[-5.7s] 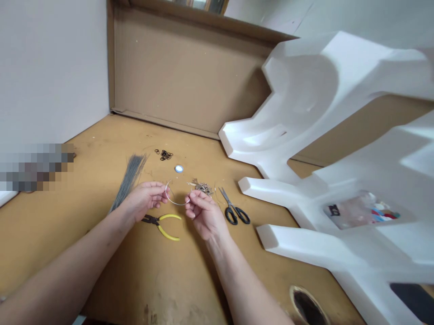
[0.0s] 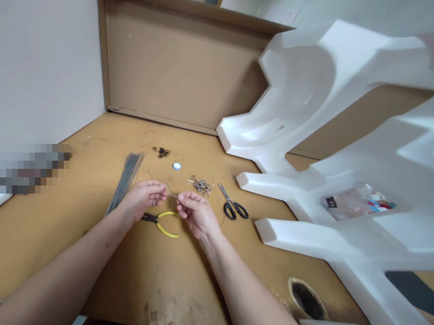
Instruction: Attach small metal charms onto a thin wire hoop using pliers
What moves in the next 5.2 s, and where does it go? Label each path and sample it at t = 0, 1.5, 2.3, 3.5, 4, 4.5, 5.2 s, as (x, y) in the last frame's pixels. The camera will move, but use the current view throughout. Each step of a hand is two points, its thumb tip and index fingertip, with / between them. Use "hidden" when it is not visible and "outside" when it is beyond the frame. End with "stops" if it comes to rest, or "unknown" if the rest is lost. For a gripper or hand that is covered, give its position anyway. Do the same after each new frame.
left hand: (165, 186)/(164, 187) (168, 188)/(164, 188) (173, 193)/(168, 193) (173, 195)/(168, 194) (174, 194)/(170, 195) (174, 197)/(169, 195) (170, 191)/(165, 190)

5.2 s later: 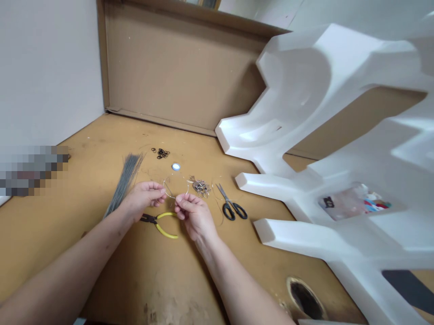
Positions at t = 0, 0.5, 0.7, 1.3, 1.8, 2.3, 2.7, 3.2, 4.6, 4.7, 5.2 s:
left hand: (169, 191)/(164, 191) (170, 190)/(166, 194) (174, 196)/(168, 198) (173, 196)/(166, 197) (170, 194)/(164, 195) (170, 200)/(165, 201) (169, 198)/(164, 199) (171, 195)/(165, 196) (169, 192)/(164, 194) (169, 191)/(165, 194) (166, 188)/(164, 191)
right hand: (176, 198)/(179, 200) (175, 197)/(178, 198) (174, 197)/(178, 199) (175, 196)/(179, 199) (179, 193)/(179, 197) (185, 190)/(189, 193) (185, 191)/(189, 194) (182, 192)/(186, 194) (177, 195)/(180, 199) stops

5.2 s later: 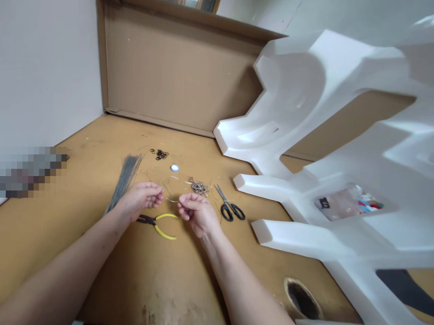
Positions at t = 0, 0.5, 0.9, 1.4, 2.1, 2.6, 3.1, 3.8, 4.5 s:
thin wire hoop: (172, 190) (167, 197) (162, 203) (161, 204) (167, 208) (169, 211) (169, 210) (157, 191) (147, 191)
left hand: (165, 189)/(162, 193) (161, 181)/(160, 189) (161, 191)/(157, 194) (159, 192)/(156, 196) (166, 196)/(160, 199) (168, 199)/(163, 201) (169, 199)/(164, 201) (157, 184)/(150, 187) (145, 186)/(142, 188)
right hand: (177, 199)/(181, 200) (174, 206)/(177, 206) (170, 210)/(173, 210) (171, 212)/(173, 211) (173, 194)/(176, 203) (177, 199)/(175, 202) (175, 196)/(177, 202) (215, 193)/(213, 193) (212, 195)/(208, 194)

